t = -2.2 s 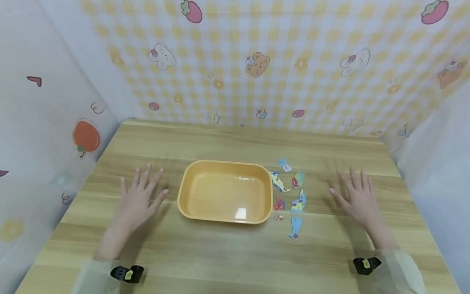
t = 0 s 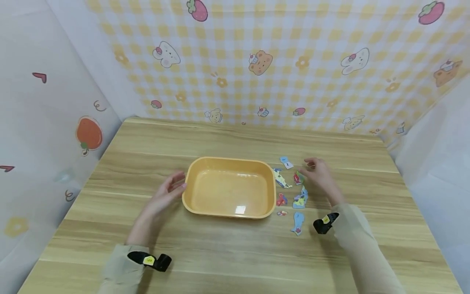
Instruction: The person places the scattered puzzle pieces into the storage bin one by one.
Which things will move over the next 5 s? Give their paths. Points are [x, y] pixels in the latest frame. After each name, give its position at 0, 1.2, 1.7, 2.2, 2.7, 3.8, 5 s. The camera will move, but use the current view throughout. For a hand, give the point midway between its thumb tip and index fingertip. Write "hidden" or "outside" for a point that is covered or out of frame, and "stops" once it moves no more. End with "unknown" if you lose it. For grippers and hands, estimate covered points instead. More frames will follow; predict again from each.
light blue and lilac puzzle piece: [286, 163] [285, 161] [283, 161] [282, 161] [270, 158] [224, 170] [211, 177]
right hand: [301, 165] [285, 167] [284, 165] [284, 162] [271, 160] [227, 171] [213, 174]

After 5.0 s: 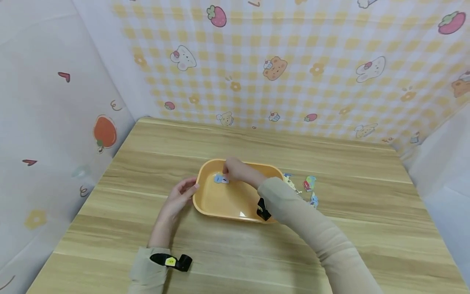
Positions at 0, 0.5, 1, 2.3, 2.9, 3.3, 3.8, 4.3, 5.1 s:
long pale yellow puzzle piece with blue edges: [291, 184] [291, 184] [291, 184] [291, 182] [294, 175] [289, 170] [275, 168] [260, 173] [243, 183]
right hand: [222, 177] [239, 160] [282, 162] [285, 179] [290, 171] [287, 164] [271, 162] [255, 168] [238, 178]

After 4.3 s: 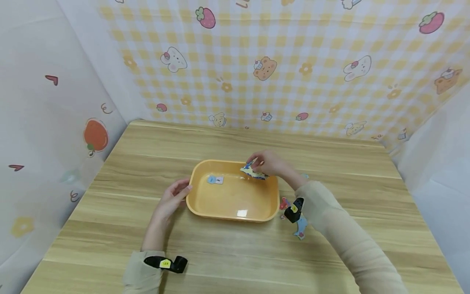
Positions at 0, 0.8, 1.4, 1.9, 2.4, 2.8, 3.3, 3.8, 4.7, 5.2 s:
long pale yellow puzzle piece with blue edges: [253, 172] [237, 183] stops
green and red puzzle piece: [302, 181] [302, 181] [302, 181] [302, 181] [302, 181] [302, 181] [303, 178] [301, 178] [286, 164] [272, 164]
right hand: [248, 168] [232, 178] [231, 175] [251, 164] [280, 166] [294, 175] [300, 179] [298, 177] [280, 162] [266, 163]

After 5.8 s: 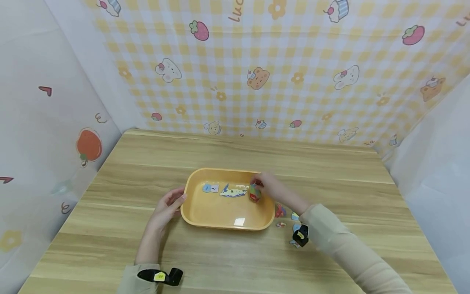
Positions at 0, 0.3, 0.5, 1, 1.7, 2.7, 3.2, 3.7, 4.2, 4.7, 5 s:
curved blue puzzle piece with yellow patch: [295, 216] [295, 216] [295, 216] [295, 216] [295, 216] [299, 212] [299, 211] [299, 209] [298, 204] [292, 193] [284, 191]
right hand: [251, 187] [250, 190] [252, 193] [248, 189] [270, 179] [297, 204] [297, 207] [298, 202] [302, 199] [300, 192] [290, 187]

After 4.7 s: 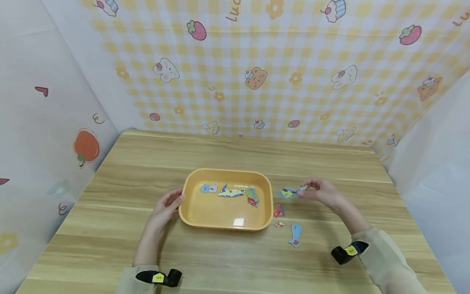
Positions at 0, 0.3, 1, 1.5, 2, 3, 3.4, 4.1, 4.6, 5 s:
curved blue puzzle piece with yellow patch: [290, 193] [282, 191] [244, 190] [222, 195] [207, 201] stops
right hand: [298, 191] [289, 187] [253, 185] [225, 188] [209, 197] [244, 179] [269, 181] [274, 211] [275, 212] [280, 208]

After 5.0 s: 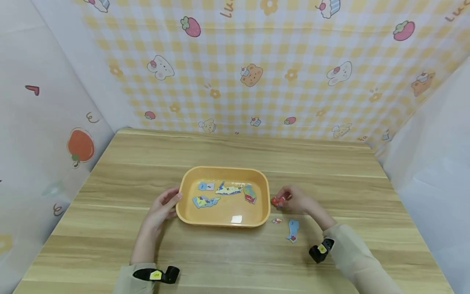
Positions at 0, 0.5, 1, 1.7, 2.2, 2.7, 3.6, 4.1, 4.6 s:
red and purple puzzle piece: [278, 202] [277, 187] [257, 182] [236, 199] [230, 201] stops
right hand: [277, 204] [276, 188] [256, 184] [236, 199] [231, 198] [240, 184] [275, 206] [273, 221] [273, 223]

